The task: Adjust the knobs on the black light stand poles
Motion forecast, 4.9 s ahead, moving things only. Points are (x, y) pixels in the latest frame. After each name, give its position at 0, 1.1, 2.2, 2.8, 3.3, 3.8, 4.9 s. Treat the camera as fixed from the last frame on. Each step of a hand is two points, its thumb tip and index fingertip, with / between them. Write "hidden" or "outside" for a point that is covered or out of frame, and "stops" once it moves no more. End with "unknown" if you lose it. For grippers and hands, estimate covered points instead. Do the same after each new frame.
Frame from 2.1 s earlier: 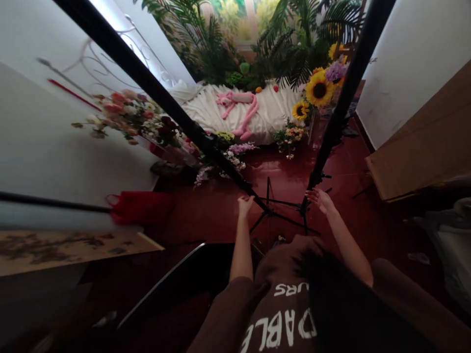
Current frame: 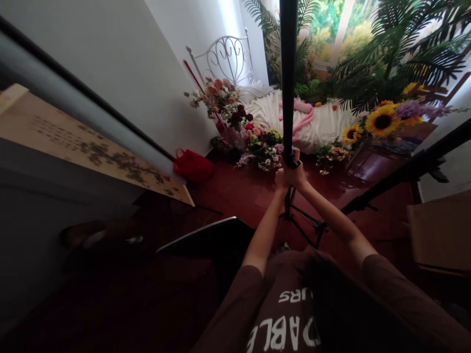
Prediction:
black light stand pole: (412, 169) (412, 169) (412, 169) (415, 156) (414, 161) (408, 163) (408, 169)
black light stand pole: (288, 116) (288, 125) (286, 135) stops
right hand: (279, 153)/(285, 145) (299, 180)/(299, 179) (376, 215)/(371, 215) (373, 204)/(369, 208) (374, 212)/(376, 209) (398, 196)/(408, 182) (368, 190)/(375, 184)

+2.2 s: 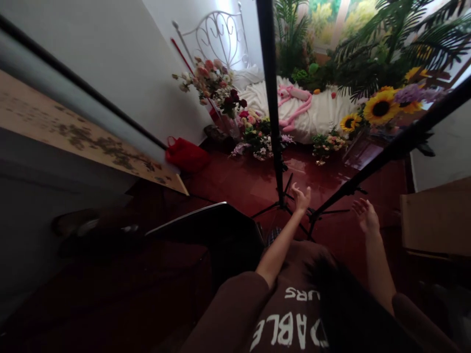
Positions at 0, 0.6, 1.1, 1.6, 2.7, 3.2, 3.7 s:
black light stand pole: (397, 147) (405, 133) (404, 138) (398, 141) (398, 147) (402, 149) (403, 147)
left hand: (308, 187)/(298, 182) (365, 179)/(359, 183) (363, 179)/(358, 182) (363, 179)/(358, 183) (354, 180)/(353, 181) (362, 181)/(358, 184) (362, 181)/(358, 183)
right hand: (366, 200)/(361, 200) (364, 188)/(359, 193) (364, 195)/(366, 193) (387, 177)/(398, 162) (358, 173)/(366, 167) (364, 194)/(368, 188) (370, 185)/(363, 198)

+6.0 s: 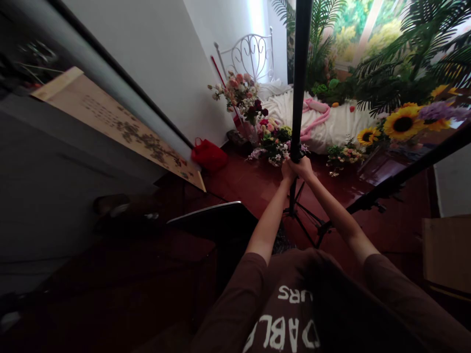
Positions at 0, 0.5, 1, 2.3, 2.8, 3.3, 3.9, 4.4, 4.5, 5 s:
black light stand pole: (408, 175) (408, 175) (408, 175) (408, 175) (408, 175) (408, 175) (436, 162) (434, 159) (436, 159) (448, 164)
right hand: (286, 158)/(291, 161) (281, 126)/(290, 136) (290, 135)/(295, 134) (299, 176)/(308, 180) (306, 179)/(304, 178) unknown

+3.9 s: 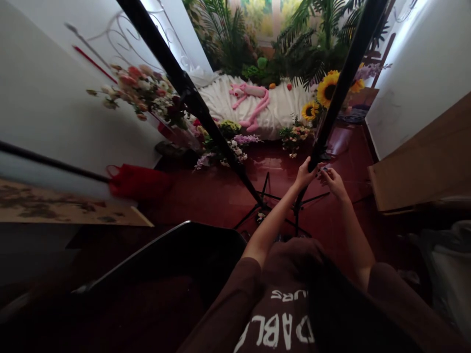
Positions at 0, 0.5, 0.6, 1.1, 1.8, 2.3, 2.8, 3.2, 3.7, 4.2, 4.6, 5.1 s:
left hand: (323, 164)/(317, 164) (321, 165)/(316, 162) (318, 166)/(314, 161) (326, 142)/(323, 136) (327, 135)/(327, 134) (323, 155)/(320, 155) (318, 167)/(314, 159) (290, 184)/(290, 185) (222, 154)/(224, 153) (226, 148)/(232, 153) (229, 150)/(232, 154) unknown
right hand: (321, 170)/(322, 173) (330, 172)/(324, 170) (330, 175)/(324, 173) (324, 179)/(319, 177) (326, 169)/(323, 165) (327, 164)/(325, 164) (324, 169)/(322, 165) (317, 187)/(316, 186) (287, 192)/(284, 191) (246, 166)/(237, 174) (237, 166)/(241, 167) (197, 128)/(199, 104)

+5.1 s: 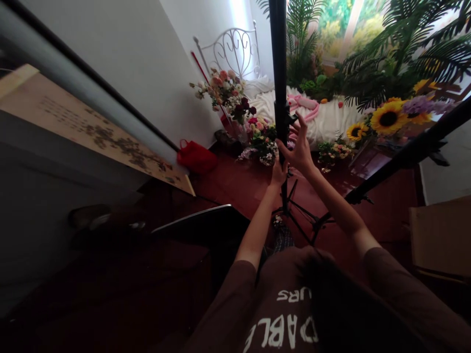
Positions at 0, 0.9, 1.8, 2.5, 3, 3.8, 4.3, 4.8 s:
black light stand pole: (408, 157) (408, 157) (408, 157) (408, 157) (408, 157) (413, 148) (412, 147) (410, 151)
right hand: (279, 136)/(286, 117) (277, 153)/(281, 147) (290, 174)/(291, 171) (311, 203)/(306, 200) (355, 209)/(348, 212) (372, 202)/(373, 202) (385, 193)/(394, 183) (373, 170)/(376, 159)

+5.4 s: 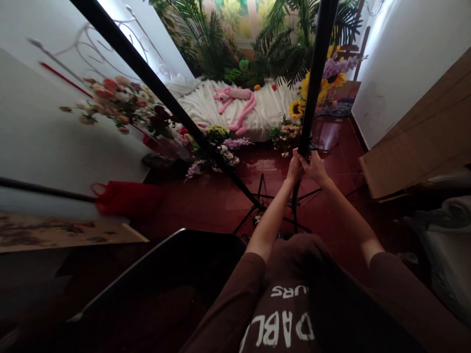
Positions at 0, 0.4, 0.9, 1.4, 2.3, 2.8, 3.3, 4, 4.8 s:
black light stand pole: (183, 117) (183, 117) (183, 117) (183, 117) (183, 111) (183, 112) (182, 114) (172, 104) (174, 103)
left hand: (307, 155)/(304, 150) (307, 155)/(303, 151) (306, 155)/(303, 152) (301, 164)/(300, 158) (221, 154)/(220, 153) (221, 154)/(220, 153) (220, 153)/(217, 151) (200, 130)/(198, 128) unknown
right hand: (298, 156)/(302, 149) (312, 166)/(315, 160) (315, 156)/(315, 158) (314, 159)/(319, 159) (238, 167)/(234, 176) (224, 170)/(231, 168) (230, 179)/(226, 177) (235, 180)/(226, 165) (224, 169)/(233, 167)

